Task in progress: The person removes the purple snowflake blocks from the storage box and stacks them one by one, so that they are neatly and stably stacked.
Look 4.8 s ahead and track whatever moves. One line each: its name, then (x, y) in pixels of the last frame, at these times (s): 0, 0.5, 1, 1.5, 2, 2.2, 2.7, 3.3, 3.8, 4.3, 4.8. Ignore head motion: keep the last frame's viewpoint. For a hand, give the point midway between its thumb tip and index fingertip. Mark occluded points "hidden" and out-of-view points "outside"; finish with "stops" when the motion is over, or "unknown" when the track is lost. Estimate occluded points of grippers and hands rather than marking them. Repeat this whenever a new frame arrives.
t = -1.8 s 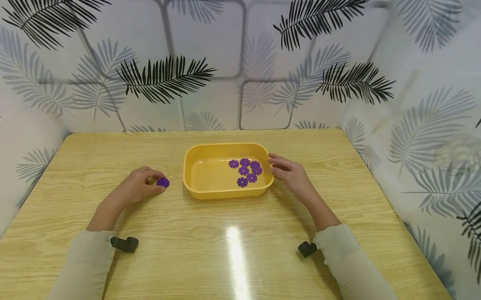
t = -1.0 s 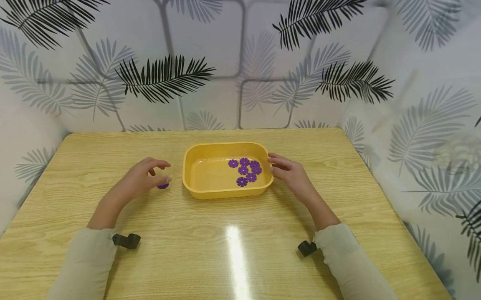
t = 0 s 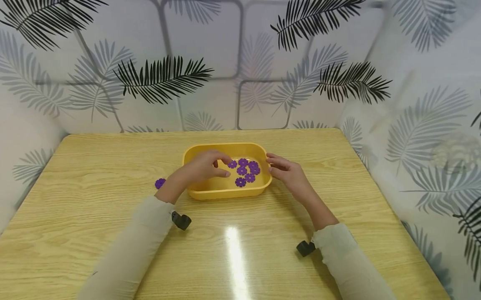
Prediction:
purple snowflake block: (240, 182) (240, 182) (239, 179) (238, 176) (238, 176) (241, 172) (231, 160) (206, 166) (187, 168) (160, 176) (160, 181)
left hand: (233, 168) (244, 178) (240, 177) (241, 176) (241, 176) (243, 173) (235, 163) (212, 167) (194, 170) (169, 175) (169, 180)

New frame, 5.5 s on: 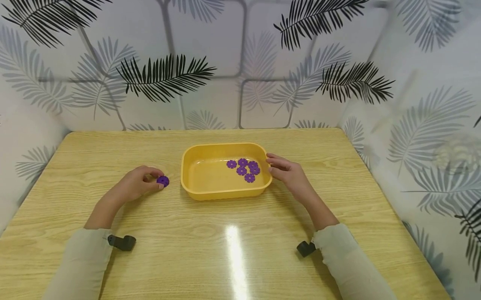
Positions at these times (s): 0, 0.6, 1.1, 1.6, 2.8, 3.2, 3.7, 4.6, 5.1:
left hand: (172, 179) (172, 179) (172, 177) (191, 156) (235, 157) (235, 163) (234, 167) stops

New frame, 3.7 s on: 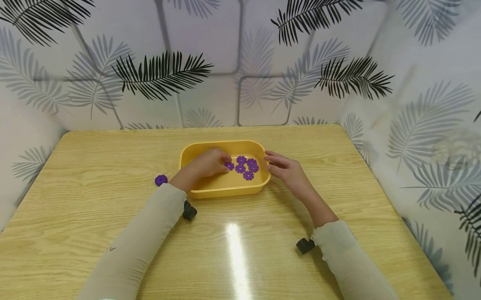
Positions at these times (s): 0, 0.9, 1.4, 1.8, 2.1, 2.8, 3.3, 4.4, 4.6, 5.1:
purple snowflake block: (229, 166) (230, 165) (230, 166) (232, 162) (232, 158) (207, 151) (183, 158) (160, 175) stops
left hand: (232, 165) (233, 165) (233, 166) (235, 163) (235, 159) (214, 154) (191, 158) (169, 174) stops

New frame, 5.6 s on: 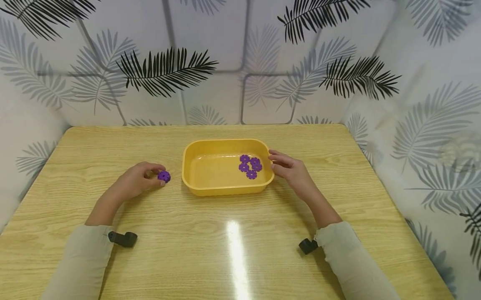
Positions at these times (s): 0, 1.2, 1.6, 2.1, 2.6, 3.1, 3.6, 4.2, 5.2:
left hand: (173, 174) (187, 158) (216, 153) (239, 156) (246, 163) (247, 168) (246, 170) (246, 169) (246, 165)

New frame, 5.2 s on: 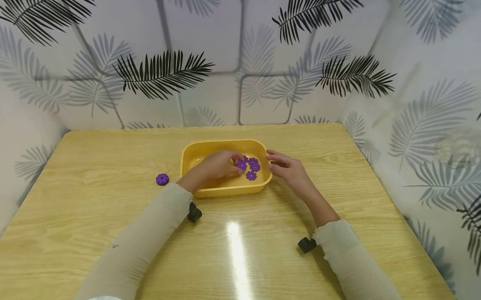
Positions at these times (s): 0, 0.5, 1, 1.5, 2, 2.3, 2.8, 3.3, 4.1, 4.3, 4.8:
purple snowflake block: (240, 165) (224, 149) (194, 152) (170, 161) (161, 175) stops
left hand: (244, 166) (229, 152) (200, 154) (179, 161) (170, 175) (170, 176) (171, 176) (171, 176) (171, 175) (173, 168) (206, 156)

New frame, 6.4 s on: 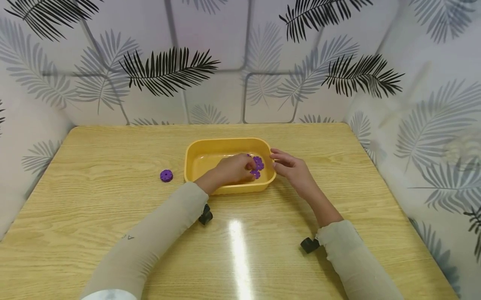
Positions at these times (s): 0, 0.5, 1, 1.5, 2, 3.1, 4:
purple snowflake block: (256, 174) (255, 171) (254, 172) (250, 161) (233, 156) (173, 161) (165, 171)
left hand: (256, 172) (256, 171) (256, 172) (253, 162) (237, 157) (182, 162) (175, 171)

